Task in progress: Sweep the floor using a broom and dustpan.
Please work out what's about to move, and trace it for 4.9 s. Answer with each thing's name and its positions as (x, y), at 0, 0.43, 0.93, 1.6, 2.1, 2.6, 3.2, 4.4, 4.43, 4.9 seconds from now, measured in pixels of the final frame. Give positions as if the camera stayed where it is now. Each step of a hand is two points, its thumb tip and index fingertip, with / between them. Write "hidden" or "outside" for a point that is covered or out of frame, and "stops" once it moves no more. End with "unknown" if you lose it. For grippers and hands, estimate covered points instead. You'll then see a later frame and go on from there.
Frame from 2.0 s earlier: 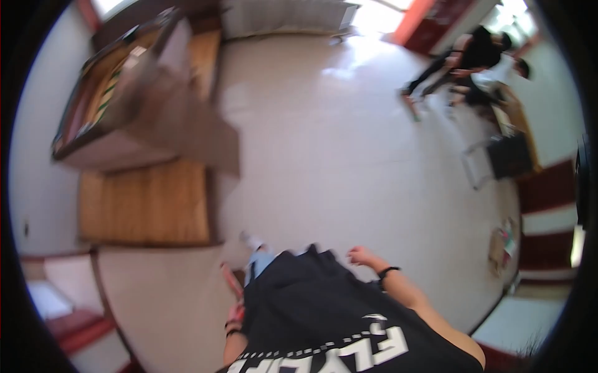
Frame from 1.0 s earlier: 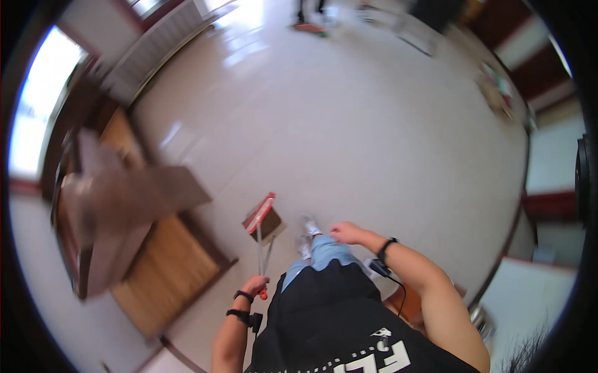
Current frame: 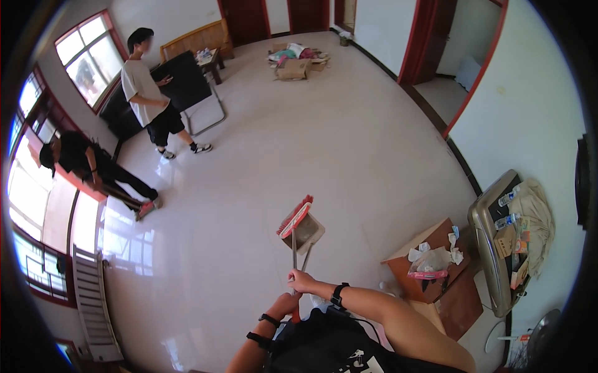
red broom with metal handle: (295, 220) (313, 194) (373, 229) (361, 275) (356, 244) (368, 244) (352, 223) (354, 235) (353, 236) (319, 204)
long-handled beige dustpan: (307, 235) (326, 223) (286, 245) (240, 273) (258, 257) (263, 243) (270, 263) (255, 238) (252, 239) (209, 208)
left hand: (300, 296)/(298, 301) (303, 266)/(303, 281) (284, 298)/(281, 299) (242, 300)/(240, 300) (255, 296)/(253, 296) (268, 291)/(267, 292) (267, 303)/(267, 307) (251, 281)/(253, 282) (250, 280)/(252, 281) (199, 251)/(202, 252)
right hand: (287, 284)/(289, 278) (317, 243)/(317, 236) (378, 294)/(377, 296) (361, 316)/(359, 319) (370, 292)/(369, 298) (381, 289)/(381, 292) (373, 266)/(374, 270) (369, 270)/(370, 274) (368, 270)/(369, 274) (340, 255)/(342, 260)

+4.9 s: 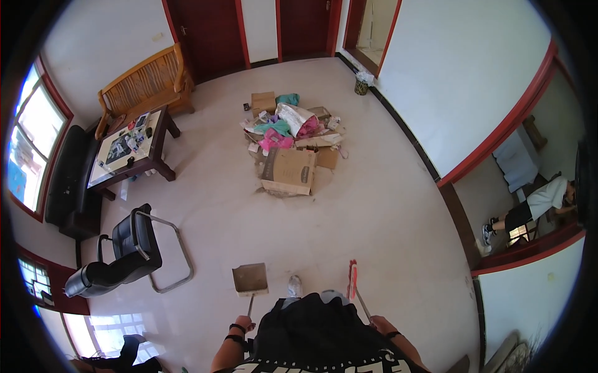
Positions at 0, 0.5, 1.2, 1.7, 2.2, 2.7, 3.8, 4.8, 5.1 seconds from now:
red broom with metal handle: (353, 281) (345, 255) (355, 265) (347, 258) (345, 252) (335, 212) (311, 189) stops
long-handled beige dustpan: (250, 280) (260, 275) (261, 285) (256, 280) (253, 274) (240, 257) (220, 163) (218, 185) (220, 185)
left hand: (251, 319)/(253, 319) (253, 320)/(252, 322) (258, 326)/(261, 329) (254, 324)/(255, 328) (251, 319)/(253, 322) (234, 296)/(236, 299) (208, 195)/(206, 197) (211, 216)/(209, 216) (211, 215)/(209, 215)
right hand: (370, 320)/(371, 324) (367, 304)/(367, 310) (375, 305)/(375, 308) (371, 308)/(372, 309) (366, 298)/(367, 299) (354, 253)/(355, 258) (307, 225)/(306, 227) (311, 230)/(312, 233) (313, 233)/(313, 235)

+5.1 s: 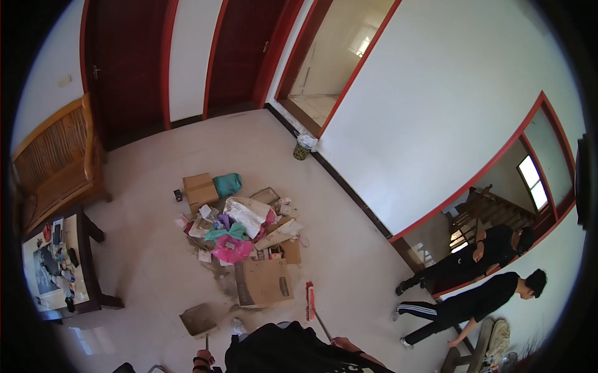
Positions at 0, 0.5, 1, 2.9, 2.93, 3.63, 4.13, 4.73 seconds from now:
red broom with metal handle: (310, 302) (312, 305) (323, 304) (337, 318) (337, 319) (342, 312) hidden hidden
long-handled beige dustpan: (199, 321) (191, 309) (188, 275) (231, 336) (230, 335) (236, 334) (235, 338) (236, 329)
left hand: (212, 358)/(210, 359) (203, 352)/(201, 352) (199, 333)/(202, 335) (249, 352)/(247, 355) (249, 354)/(246, 356) (270, 363)/(273, 366) (279, 372)/(279, 372) (279, 368)/(279, 370)
right hand: (330, 343)/(330, 344) (328, 343)/(325, 344) (340, 340)/(339, 343) (344, 345)/(343, 348) (345, 346)/(345, 349) (344, 314)/(343, 318) (352, 302)/(351, 305) (354, 301)/(354, 304)

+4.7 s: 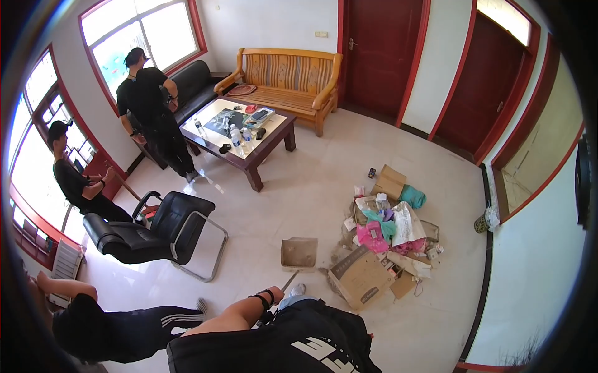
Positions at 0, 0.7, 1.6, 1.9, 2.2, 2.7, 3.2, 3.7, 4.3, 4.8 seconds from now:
red broom with metal handle: hidden hidden (369, 330) (363, 323) (361, 321) (360, 313) (364, 313) (357, 319) (364, 330) (352, 347)
long-handled beige dustpan: (299, 254) (301, 246) (296, 251) (293, 245) (294, 248) (290, 244) (292, 235) (304, 224) (348, 218) (410, 238)
left hand: (276, 303)/(274, 304) (278, 297)/(277, 297) (270, 299)/(269, 299) (267, 293)/(262, 293) (265, 287)/(262, 291) (262, 278)/(259, 276) (262, 269)/(262, 263) (263, 256)/(258, 253) (286, 237)/(282, 236) (341, 243)/(337, 242)
right hand: (377, 336)/(373, 339) (370, 330)/(367, 333) (362, 321)/(359, 324) (350, 344)/(346, 346) (343, 346)/(339, 349) (330, 348)/(325, 349) (327, 348)/(321, 347) (321, 346)/(314, 345) (316, 347)/(309, 346) (306, 354)/(301, 352)

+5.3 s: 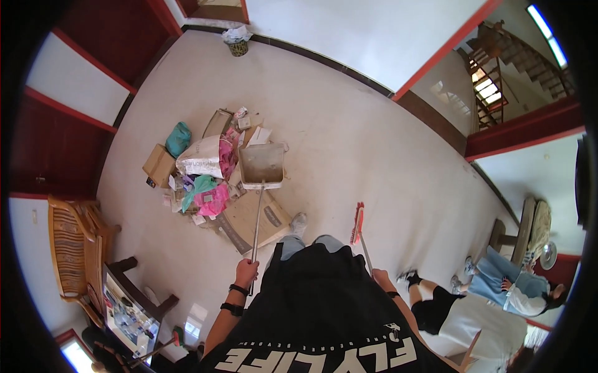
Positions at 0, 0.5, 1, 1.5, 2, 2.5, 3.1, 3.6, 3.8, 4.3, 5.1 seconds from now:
red broom with metal handle: (358, 225) (341, 152) (307, 154) (309, 160) (318, 152) (325, 154) (325, 146) (337, 156) (328, 172) (316, 195) (331, 193)
long-handled beige dustpan: (263, 167) (237, 200) (282, 253) (323, 262) (318, 256) (319, 260) (321, 257) (320, 251) (319, 260) (331, 275) (335, 267)
left hand: (257, 262)/(255, 265) (273, 282)/(273, 287) (358, 304)/(361, 309) (400, 310)/(396, 311) (388, 303)/(389, 307) (390, 307)/(391, 311) (393, 305)/(393, 310) (387, 311)/(386, 312) (387, 318)/(387, 317) (403, 310)/(402, 312) (403, 310)/(403, 311)
right hand: (373, 271)/(372, 275) (391, 205)/(391, 205) (359, 166)/(357, 165) (364, 170)/(362, 168) (382, 159)/(380, 158) (362, 169)/(365, 168) (388, 162)/(384, 163) (372, 173)/(374, 174) (362, 191)/(366, 192) (359, 201)/(361, 203) (358, 195)/(360, 195)

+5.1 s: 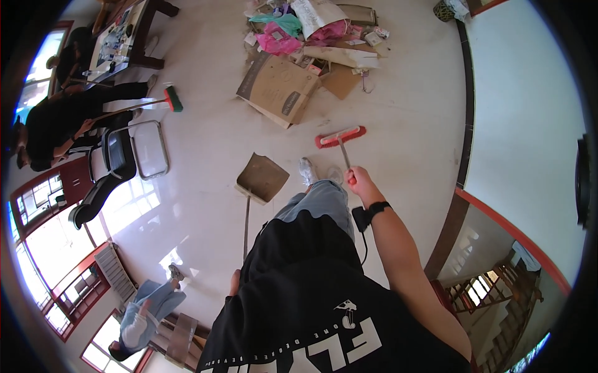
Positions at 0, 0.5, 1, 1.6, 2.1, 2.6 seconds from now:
red broom with metal handle: (340, 137) (339, 101) (374, 143) (382, 232) (393, 194) (426, 192)
long-handled beige dustpan: (262, 179) (261, 177) (268, 163) (307, 147) (321, 144) (381, 163)
left hand: (247, 271)/(246, 272) (244, 274)/(242, 274) (230, 245)/(227, 243) (239, 210)/(234, 207) (258, 200)/(253, 200) (334, 195)/(339, 190)
right hand: (350, 168)/(351, 170) (353, 155)/(353, 160) (372, 201)/(372, 207) (370, 230)/(371, 230) (385, 225)/(384, 221) (409, 211)/(410, 209)

